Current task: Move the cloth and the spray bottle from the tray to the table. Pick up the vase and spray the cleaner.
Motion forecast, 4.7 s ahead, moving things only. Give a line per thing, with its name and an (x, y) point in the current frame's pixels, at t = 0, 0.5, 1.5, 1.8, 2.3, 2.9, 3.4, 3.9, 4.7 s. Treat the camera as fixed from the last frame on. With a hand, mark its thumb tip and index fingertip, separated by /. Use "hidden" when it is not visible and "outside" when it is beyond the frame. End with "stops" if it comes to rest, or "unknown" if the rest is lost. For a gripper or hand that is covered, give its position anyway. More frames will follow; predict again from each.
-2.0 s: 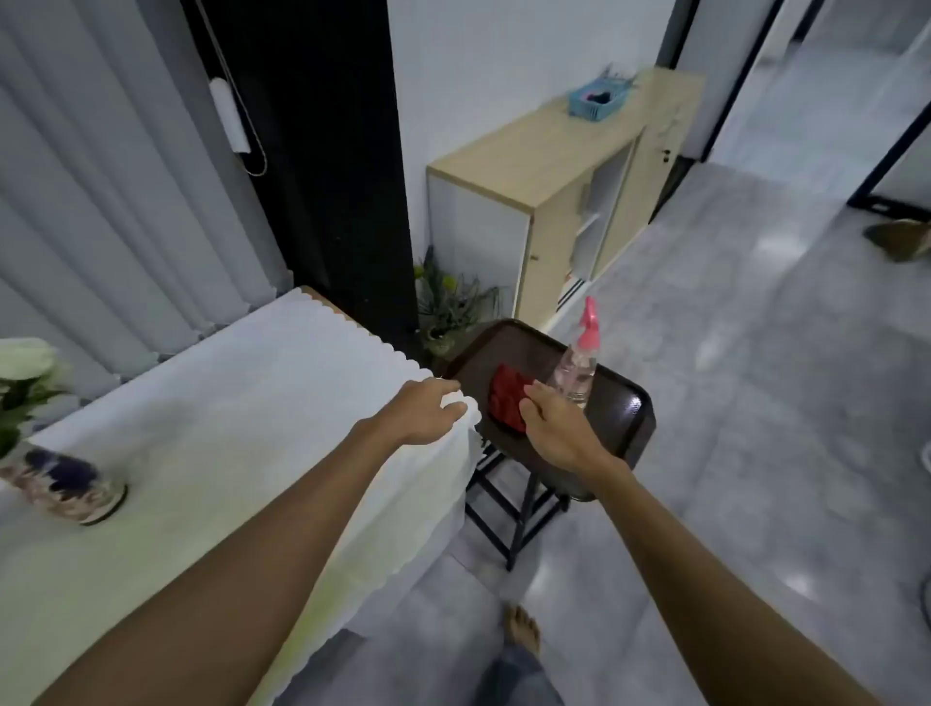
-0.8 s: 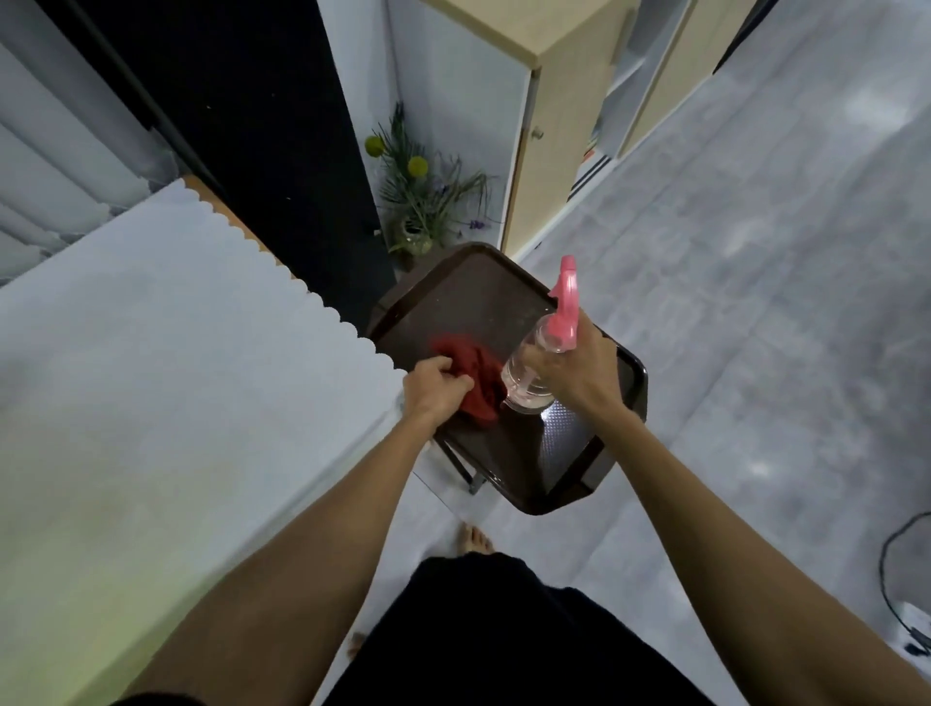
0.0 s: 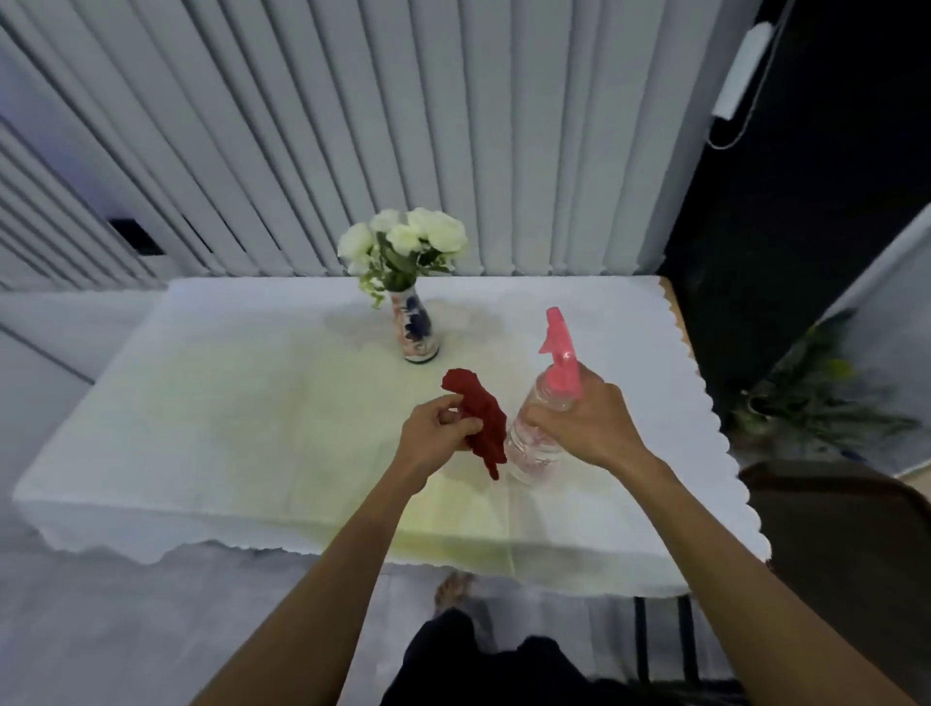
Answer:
red cloth: (479, 415) (416, 431) stops
clear spray bottle with pink trigger: (544, 416) (449, 383) (461, 399) (456, 395) (440, 417) (439, 396) (447, 366) (438, 363) (487, 328)
painted vase with white roses: (412, 317) (412, 317) (415, 320) (414, 326) (404, 298) (391, 260) (369, 231) (364, 219) (384, 280)
left hand: (476, 430)/(466, 408) (376, 422)/(373, 412) (412, 299)/(410, 284) (410, 307)/(408, 291) (392, 238)/(378, 232) (357, 211)/(361, 201) (325, 168)/(348, 166) (325, 152)/(342, 153) (364, 224)/(363, 217)
right hand: (529, 411)/(542, 381) (443, 384)/(459, 364) (466, 328)/(461, 324) (461, 326)/(455, 322) (416, 323)/(418, 309) (418, 311)/(413, 293) (427, 281)/(425, 252) (408, 293)/(407, 264) (474, 275)/(477, 286)

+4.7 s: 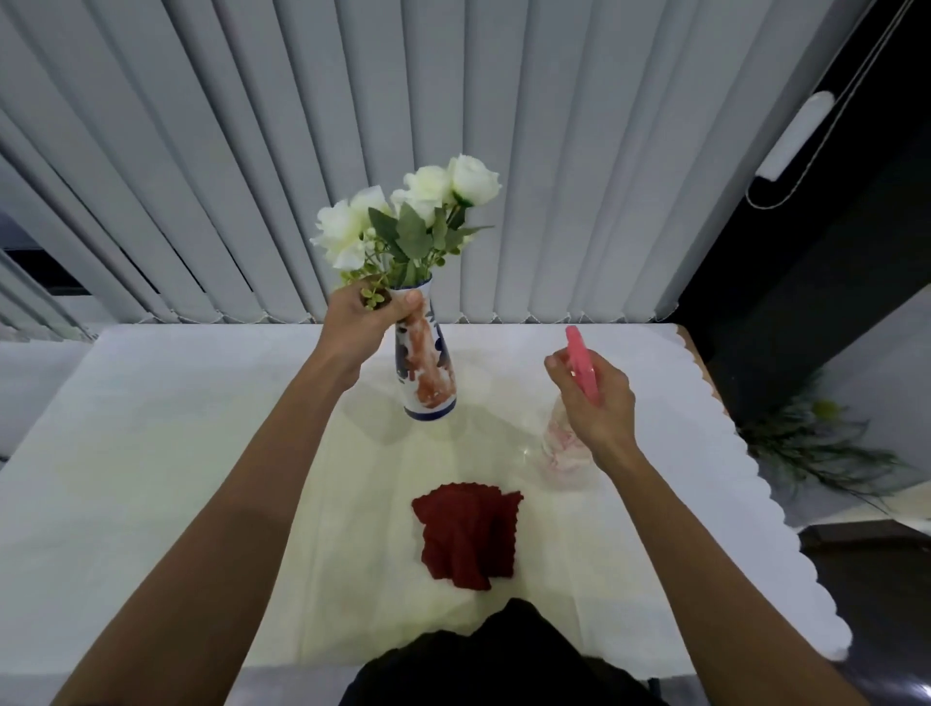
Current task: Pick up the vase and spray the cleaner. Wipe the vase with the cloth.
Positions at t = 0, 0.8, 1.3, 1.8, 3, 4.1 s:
red cloth: (468, 533) (468, 533) (467, 510) (400, 466) (446, 416) (470, 406)
painted vase with white roses: (422, 351) (425, 391) (382, 435) (373, 398) (420, 369) (436, 379)
left hand: (415, 294)/(409, 283) (416, 348)/(406, 334) (366, 385)/(360, 376) (365, 357)/(357, 355) (429, 333)/(415, 333) (432, 331)/(415, 319)
right hand: (553, 357)/(553, 368) (530, 497)/(539, 490) (470, 531)/(449, 508) (434, 412)/(410, 409) (459, 388)/(455, 352) (471, 344)/(449, 365)

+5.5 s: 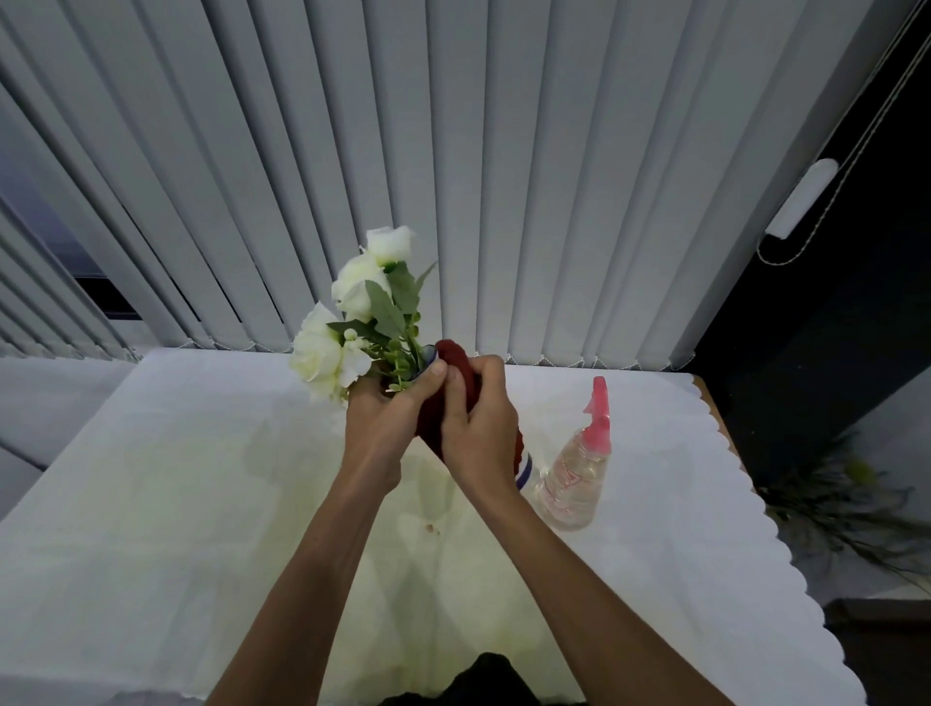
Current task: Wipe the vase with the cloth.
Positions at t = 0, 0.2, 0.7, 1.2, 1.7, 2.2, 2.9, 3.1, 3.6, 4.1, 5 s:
red cloth: (442, 400) (491, 459) (484, 488) (452, 440) (446, 410) (453, 393) (444, 379) (482, 438) (489, 463) (481, 476) (487, 495)
painted vase with white roses: (433, 393) (441, 416) (444, 413) (421, 405) (431, 414) (439, 414) (436, 406) (435, 393) (448, 390) (430, 407) (435, 423)
left hand: (444, 366)/(433, 354) (423, 364)/(416, 345) (416, 351)/(415, 334) (433, 377)/(420, 360) (441, 377)/(431, 358) (433, 378)/(434, 362) (440, 363)/(439, 345) (427, 356)/(428, 334) (443, 357)/(444, 330) (446, 379)/(422, 388) (435, 390)/(428, 383)
right hand: (453, 365)/(455, 375) (498, 402)/(491, 416) (482, 432)/(459, 441) (465, 387)/(454, 390) (454, 356)/(433, 351) (451, 342)/(445, 346) (462, 325)/(453, 348) (464, 369)/(457, 397) (501, 390)/(464, 402) (512, 426)/(490, 431) (480, 422)/(466, 439)

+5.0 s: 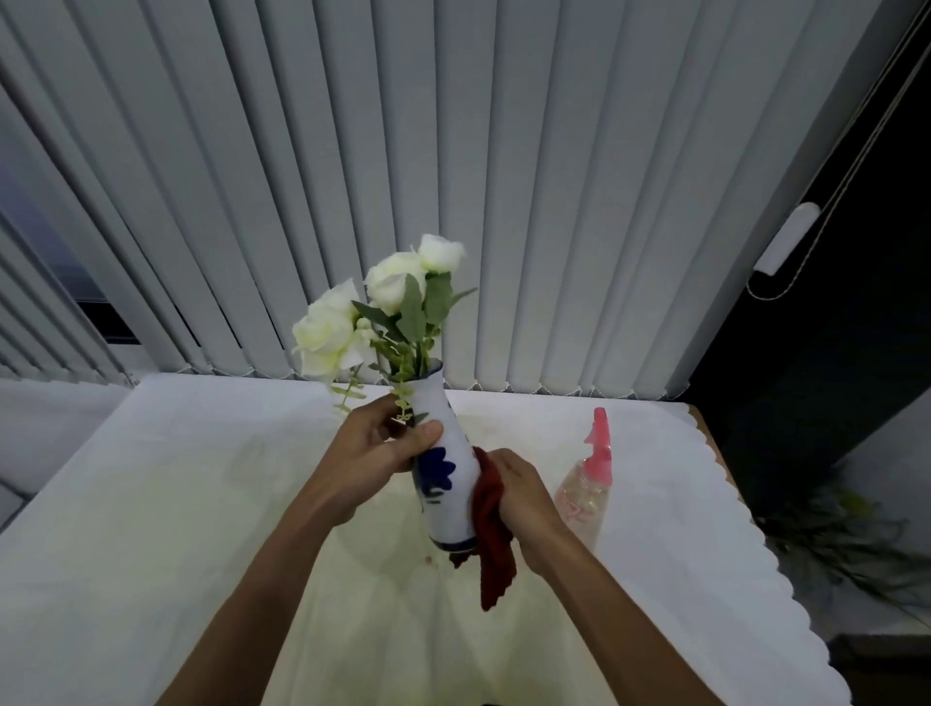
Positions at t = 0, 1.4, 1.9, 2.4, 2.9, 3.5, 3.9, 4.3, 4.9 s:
red cloth: (490, 527) (477, 515) (491, 521) (484, 514) (457, 434) (455, 442) (458, 430) (507, 516) (452, 407)
painted vase with white roses: (441, 454) (433, 452) (442, 446) (440, 437) (442, 437) (454, 452) (462, 449) (455, 442) (450, 450)
left hand: (442, 421)/(433, 413) (440, 440)/(432, 416) (439, 440)/(436, 416) (453, 422)/(434, 421) (459, 441)/(450, 426) (448, 452)/(453, 428) (454, 451)/(463, 419) (448, 427)/(448, 414) (458, 433)/(449, 411)
right hand: (484, 453)/(469, 470) (470, 450)/(452, 465) (483, 451)/(456, 468) (518, 462)/(495, 468) (476, 390)/(452, 398) (460, 387)/(449, 371) (475, 366)/(447, 367) (482, 427)/(460, 457) (438, 402)/(441, 384)

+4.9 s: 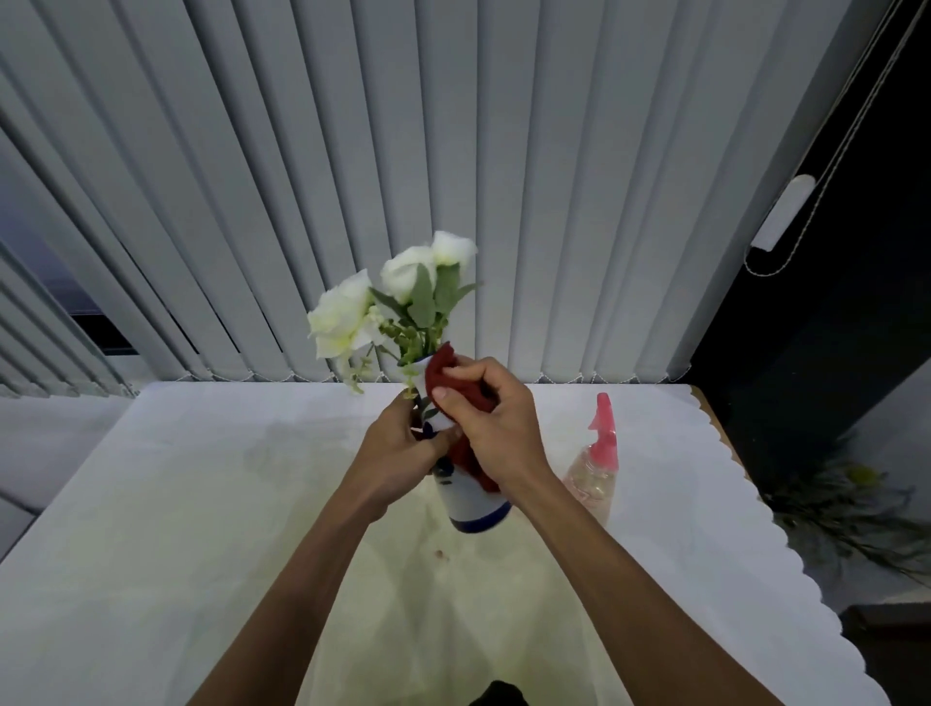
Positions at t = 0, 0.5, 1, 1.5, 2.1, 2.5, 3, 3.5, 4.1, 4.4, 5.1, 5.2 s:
red cloth: (454, 400) (463, 409) (508, 505) (483, 459) (464, 420) (485, 516) (448, 433) (482, 456) (465, 504) (446, 515) (496, 514) (499, 514)
painted vase with white roses: (454, 444) (454, 441) (454, 430) (435, 411) (454, 423) (443, 422) (435, 439) (440, 432) (448, 428) (435, 417) (438, 409) (443, 413)
left hand: (462, 426)/(451, 405) (458, 427)/(452, 404) (454, 432)/(446, 391) (455, 417)/(440, 398) (462, 430)/(458, 396) (460, 418)/(445, 404) (447, 431)/(445, 407) (454, 436)/(443, 390) (454, 434)/(437, 404) (432, 396)/(417, 398) (446, 392)/(432, 399) (448, 399)/(436, 399)
right hand: (439, 396)/(441, 378) (447, 377)/(448, 371) (472, 435)/(449, 454) (494, 398)/(472, 408) (472, 353)/(445, 367) (465, 447)/(453, 453) (446, 367)/(431, 370) (458, 389)/(442, 410) (474, 447)/(452, 459) (488, 475)/(451, 483) (500, 463)/(482, 484) (501, 463)/(483, 483)

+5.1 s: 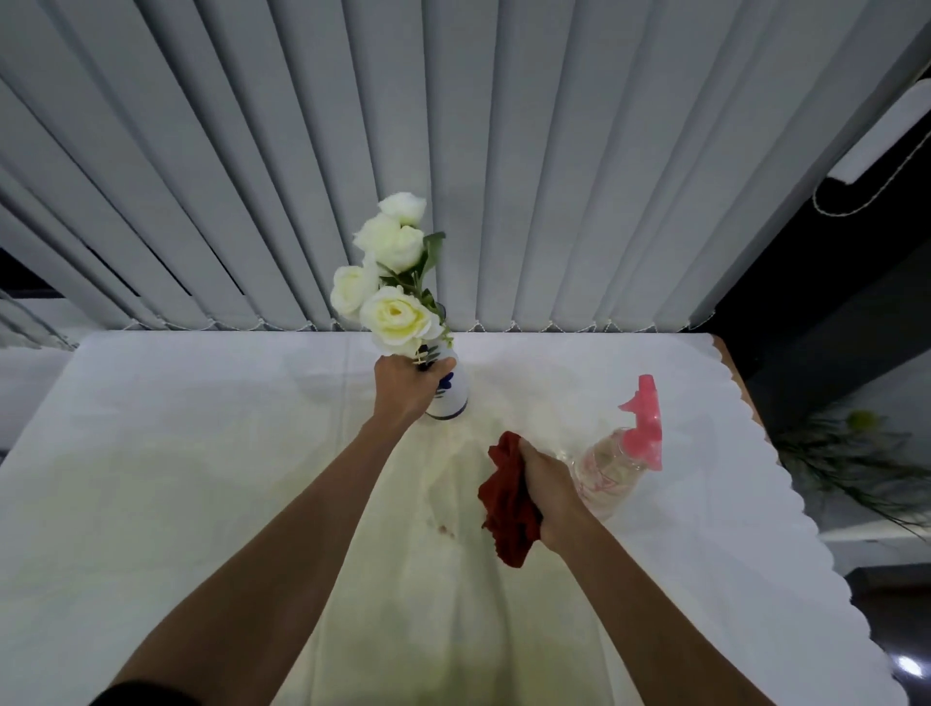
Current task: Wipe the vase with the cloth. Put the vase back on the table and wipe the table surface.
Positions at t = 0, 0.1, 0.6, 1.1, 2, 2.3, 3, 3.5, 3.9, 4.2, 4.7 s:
red cloth: (509, 499) (512, 499) (505, 487) (463, 490) (433, 472) (468, 455) (341, 553) (345, 563) (466, 562) (500, 564) (541, 582)
left hand: (450, 361)/(432, 366) (451, 366)/(436, 365) (478, 369)/(442, 358) (384, 522)/(362, 503) (367, 550)/(339, 521) (368, 549)/(340, 520) (308, 596)/(274, 571) (308, 607)/(277, 578) (328, 602)/(299, 579) (446, 589)/(440, 560) (526, 579)/(510, 531)
right hand: (513, 442)/(492, 464) (514, 442)/(493, 463) (516, 431)/(492, 449) (442, 487)/(440, 461) (429, 468)/(436, 440) (471, 455)/(482, 429) (325, 585)/(321, 543) (339, 594)/(329, 545) (461, 599)/(465, 545) (502, 590)/(502, 542) (576, 480)/(624, 440)

